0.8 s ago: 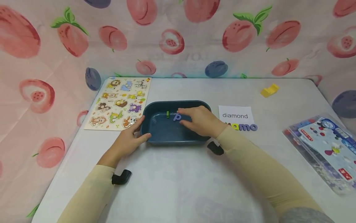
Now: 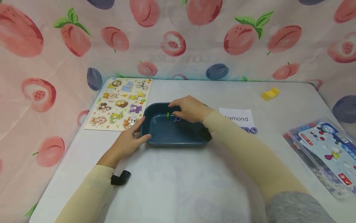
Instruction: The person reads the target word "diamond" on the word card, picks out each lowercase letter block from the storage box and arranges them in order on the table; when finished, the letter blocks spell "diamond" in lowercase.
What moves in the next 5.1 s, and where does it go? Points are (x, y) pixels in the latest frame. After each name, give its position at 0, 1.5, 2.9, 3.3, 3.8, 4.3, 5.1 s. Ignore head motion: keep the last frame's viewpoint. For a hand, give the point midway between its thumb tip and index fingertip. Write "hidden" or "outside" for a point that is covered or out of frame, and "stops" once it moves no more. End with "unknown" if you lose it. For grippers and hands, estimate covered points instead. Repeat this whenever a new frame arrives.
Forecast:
green letter n block: (168, 116) (169, 118) (170, 121) (169, 122) (170, 122) (170, 117) (184, 108)
right hand: (172, 111) (171, 117) (172, 120) (171, 122) (171, 122) (172, 117) (187, 109)

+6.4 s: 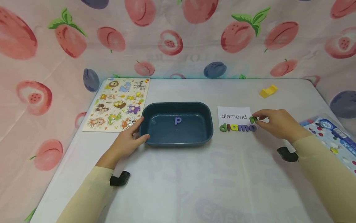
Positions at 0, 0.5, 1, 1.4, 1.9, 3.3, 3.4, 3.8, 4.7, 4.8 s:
green letter n block: (253, 120) (261, 126) stops
right hand: (254, 120) (262, 126) (262, 128) (261, 128) (261, 125) (208, 117) (204, 117) (190, 121) (179, 124) (179, 125)

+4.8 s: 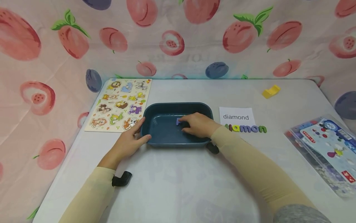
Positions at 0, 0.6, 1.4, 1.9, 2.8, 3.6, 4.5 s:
purple letter d block: (179, 121) (179, 122) (180, 125) (180, 126) (181, 131) (180, 131) (198, 117)
right hand: (181, 125) (181, 125) (181, 126) (181, 127) (180, 129) (180, 130) (199, 117)

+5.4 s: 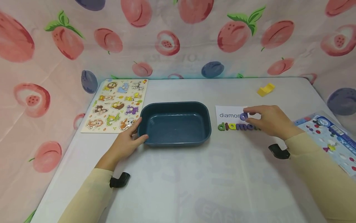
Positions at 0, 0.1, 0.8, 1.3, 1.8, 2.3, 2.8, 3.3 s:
purple letter d block: (244, 116) (247, 117) (264, 123) (266, 124) (267, 126) (266, 127) (266, 126) hidden
right hand: (245, 116) (249, 117) (265, 123) (269, 124) (268, 126) stops

